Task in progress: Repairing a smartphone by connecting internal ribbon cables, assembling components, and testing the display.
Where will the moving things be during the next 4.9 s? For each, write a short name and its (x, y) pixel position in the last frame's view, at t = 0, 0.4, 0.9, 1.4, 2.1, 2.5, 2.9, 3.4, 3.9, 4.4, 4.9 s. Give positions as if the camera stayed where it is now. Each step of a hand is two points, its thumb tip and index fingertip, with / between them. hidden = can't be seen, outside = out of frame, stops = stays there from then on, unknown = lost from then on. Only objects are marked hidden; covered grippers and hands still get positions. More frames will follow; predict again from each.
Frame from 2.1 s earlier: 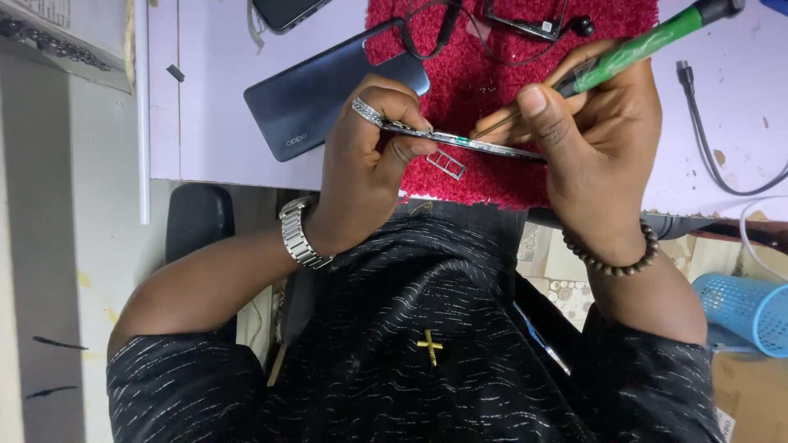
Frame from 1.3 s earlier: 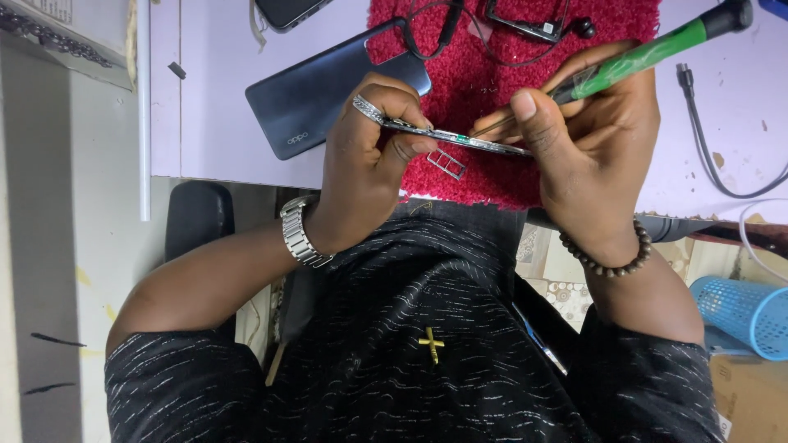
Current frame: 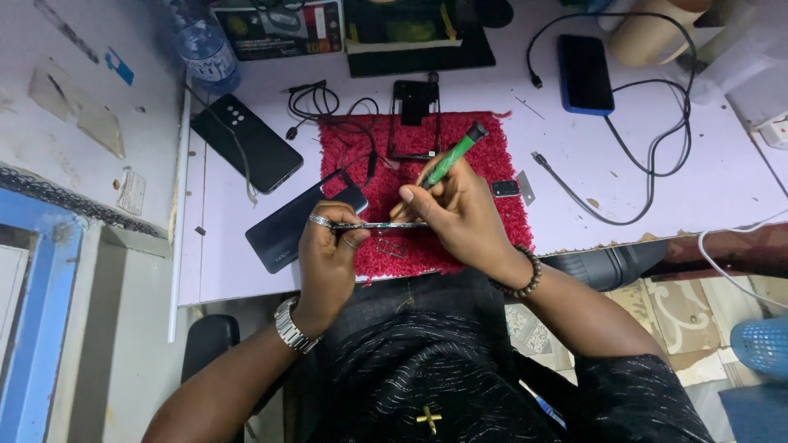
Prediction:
opened smartphone with exposed battery: (388, 225) (386, 226) (390, 225) (391, 227) (393, 226) (392, 225) (399, 222) (393, 285) (396, 235) (392, 253) (394, 253)
green-handled screwdriver: (443, 165) (443, 167) (448, 166) (450, 168) (454, 162) (457, 164) (464, 148) (465, 162) stops
left hand: (367, 225)/(356, 226) (367, 228)/(356, 227) (369, 226)/(357, 220) (369, 227)/(359, 223) (370, 228)/(358, 224) (367, 225)/(357, 220) (367, 222)/(356, 217) (379, 272)/(362, 264) (366, 258)/(381, 276) (372, 249)/(408, 257) (373, 248)/(428, 250)
right hand: (399, 191)/(411, 186) (398, 194)/(411, 188) (404, 190)/(425, 182) (405, 193)/(428, 182) (415, 186)/(426, 179) (421, 185)/(431, 175) (483, 159)/(497, 151) (430, 327)/(374, 237) (380, 289)/(421, 199) (414, 209)/(399, 205) (401, 206)/(396, 202)

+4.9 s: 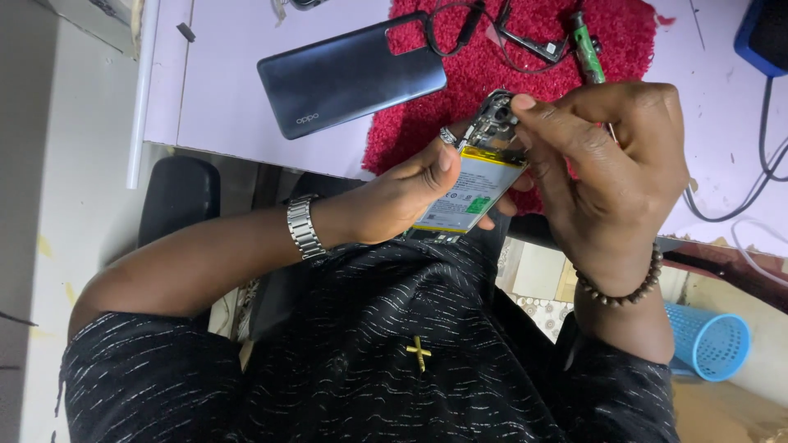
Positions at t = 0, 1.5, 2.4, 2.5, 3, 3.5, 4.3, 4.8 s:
opened smartphone with exposed battery: (474, 172) (467, 180) (490, 193) (490, 199) (494, 204) (493, 202) (488, 186) (488, 184)
left hand: (452, 157)/(503, 176) (451, 155)/(442, 189) (473, 194)/(515, 183) (467, 189)/(478, 212) (471, 199)/(500, 208) (472, 196)/(502, 205) (463, 171)/(529, 174) (458, 168)/(512, 181)
right hand: (522, 110)/(525, 103) (509, 123)/(506, 104) (515, 175)/(572, 144) (523, 167)/(582, 132) (523, 166)/(593, 147) (517, 170)/(584, 129) (565, 142)/(601, 146) (571, 147)/(603, 163)

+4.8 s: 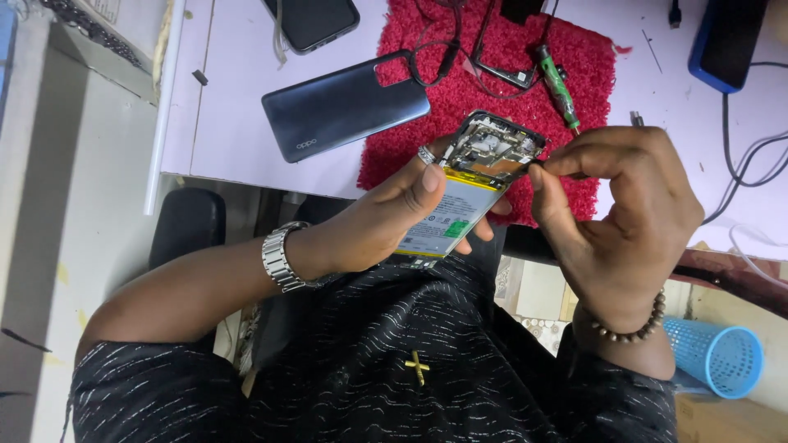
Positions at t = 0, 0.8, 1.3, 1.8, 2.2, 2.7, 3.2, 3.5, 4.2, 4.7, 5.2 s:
opened smartphone with exposed battery: (465, 193) (475, 213) (478, 214) (476, 216) (475, 214) (479, 221) (492, 213) (456, 199) (441, 186) (435, 187) (430, 182)
left hand: (435, 178)/(489, 191) (464, 206)/(491, 156) (466, 211)/(497, 176) (464, 210)/(494, 164) (464, 209)/(503, 206) (469, 212)/(504, 175) (473, 214)/(487, 174) (457, 169)/(498, 177) (422, 187)/(450, 143) (442, 138)/(483, 160) (443, 143)/(413, 158)
right hand: (535, 157)/(563, 169) (496, 198)/(514, 167) (513, 192)/(528, 187) (535, 167)/(533, 154) (532, 163)/(532, 154) (520, 208)/(511, 172) (504, 219)/(516, 188) (512, 147)/(493, 142) (476, 109)/(491, 103) (553, 100)/(563, 78) (557, 115)/(566, 111)

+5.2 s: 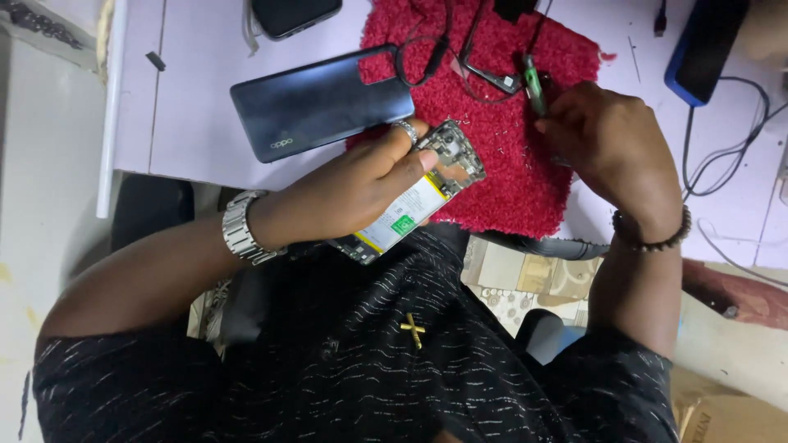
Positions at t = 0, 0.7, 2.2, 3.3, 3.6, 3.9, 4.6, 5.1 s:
green-handled screwdriver: (537, 98) (536, 69) (575, 65) (461, 136) (463, 132) (465, 131) (466, 124) (473, 120)
left hand: (428, 161)/(396, 172) (426, 180)/(427, 142) (426, 176)/(431, 138) (427, 174)/(410, 120) (425, 173)/(408, 122) (422, 173)/(408, 125) (421, 167)/(405, 120) (426, 170)/(405, 127)
right hand: (541, 126)/(549, 123) (543, 70)/(539, 54) (540, 77)/(550, 80) (437, 145)/(463, 155) (433, 145)/(452, 150) (434, 143)/(458, 152) (452, 135)/(460, 139) (444, 127)/(455, 133)

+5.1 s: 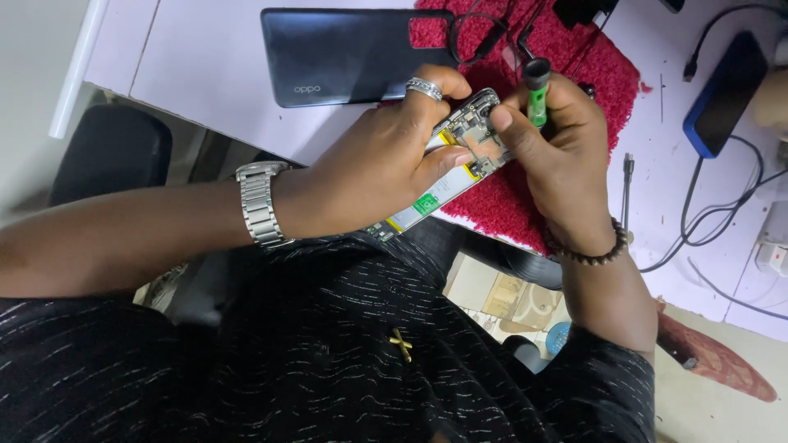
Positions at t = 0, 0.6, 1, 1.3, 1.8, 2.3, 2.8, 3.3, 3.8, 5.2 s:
opened smartphone with exposed battery: (443, 175) (442, 178) (442, 176) (441, 179) (442, 177) (461, 116) (535, 203) (540, 217) (510, 150) (489, 139)
green-handled screwdriver: (537, 103) (542, 111) (522, 108) (523, 106) (523, 105) (540, 207) (560, 321) (603, 286) (721, 272) (627, 137)
left hand: (467, 153)/(453, 99) (464, 157)/(448, 110) (465, 157)/(460, 101) (464, 161)/(457, 101) (460, 163)/(457, 96) (452, 87)/(435, 16) (496, 181)/(549, 93) (506, 236)/(524, 198) (490, 142)/(477, 122) (476, 133)/(460, 115)
right hand: (494, 110)/(503, 119) (497, 116)/(509, 128) (479, 127)/(502, 121) (479, 128)/(502, 123) (477, 126)/(503, 127) (452, 240)/(532, 150) (561, 261)/(581, 245) (574, 248)/(574, 226) (720, 246)/(705, 192) (519, 136)/(556, 127)

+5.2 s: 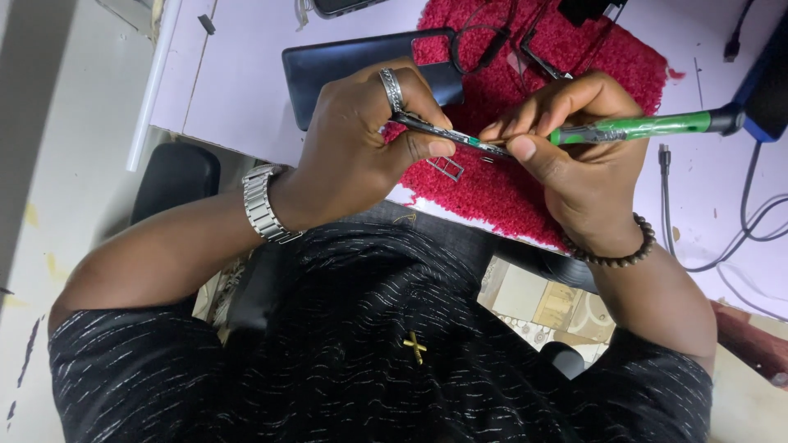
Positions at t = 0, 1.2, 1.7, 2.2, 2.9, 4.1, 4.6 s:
opened smartphone with exposed battery: (478, 144) (477, 144) (478, 144) (480, 143) (479, 143) (481, 146) (469, 165)
green-handled screwdriver: (616, 129) (614, 125) (614, 124) (614, 124) (614, 122) (614, 123) (607, 145)
left hand: (462, 140)/(445, 124) (463, 140)/(444, 124) (465, 142)/(443, 126) (465, 140)/(444, 128) (466, 139)/(445, 127) (466, 142)/(445, 129) (451, 160)/(434, 154)
right hand: (509, 138)/(545, 127) (507, 138)/(543, 127) (508, 137)/(546, 126) (511, 136)/(545, 123) (510, 135)/(548, 123) (516, 133)/(548, 123) (502, 159)/(536, 154)

